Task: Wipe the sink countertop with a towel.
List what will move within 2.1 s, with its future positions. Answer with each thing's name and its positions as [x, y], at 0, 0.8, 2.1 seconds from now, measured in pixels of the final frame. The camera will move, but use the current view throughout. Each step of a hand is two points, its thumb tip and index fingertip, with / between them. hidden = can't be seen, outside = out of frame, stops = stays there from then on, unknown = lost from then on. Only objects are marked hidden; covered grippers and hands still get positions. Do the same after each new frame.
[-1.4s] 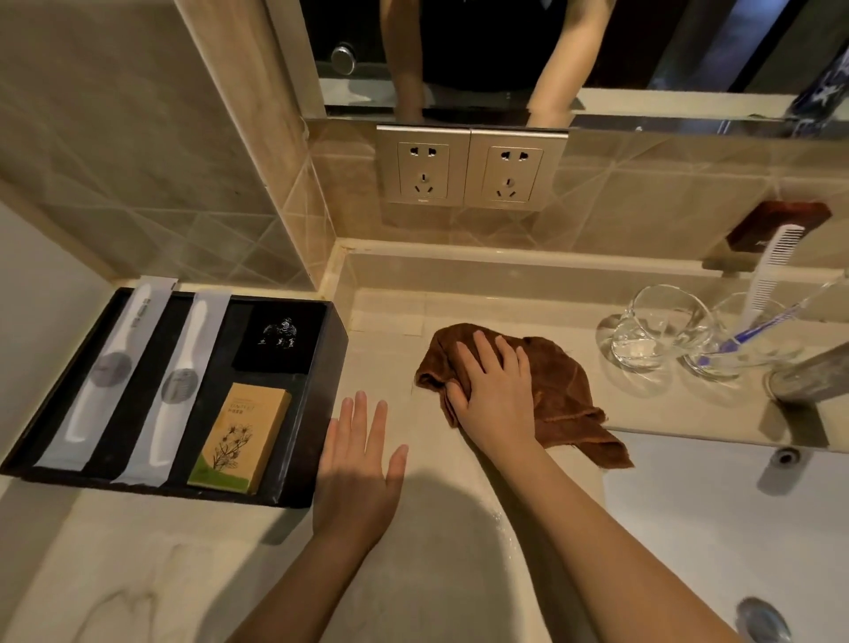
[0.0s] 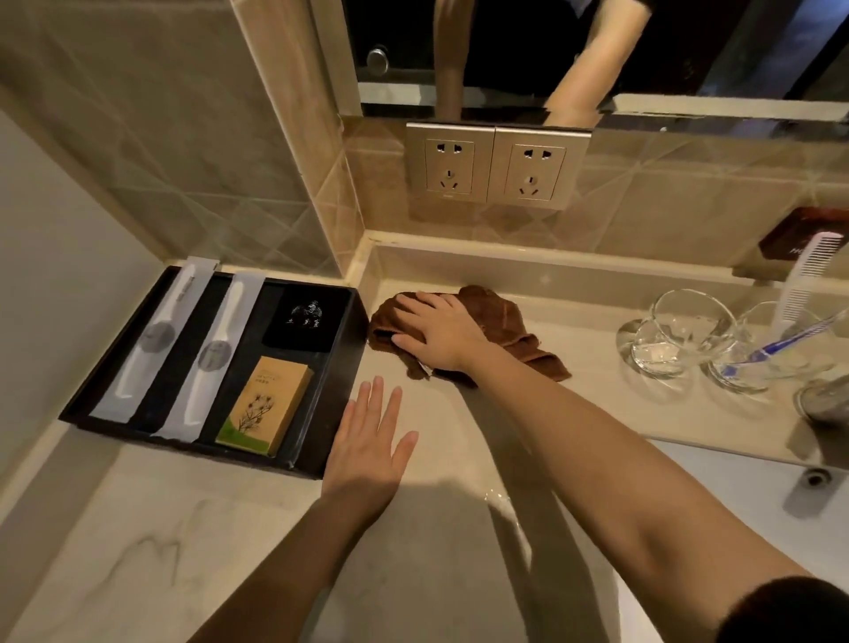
brown towel: [464, 334] [509, 441] outside
left hand: [414, 427]/[395, 379] [377, 557]/[360, 490] outside/[307, 618]
right hand: [395, 332]/[393, 307] [493, 443]/[499, 396] outside

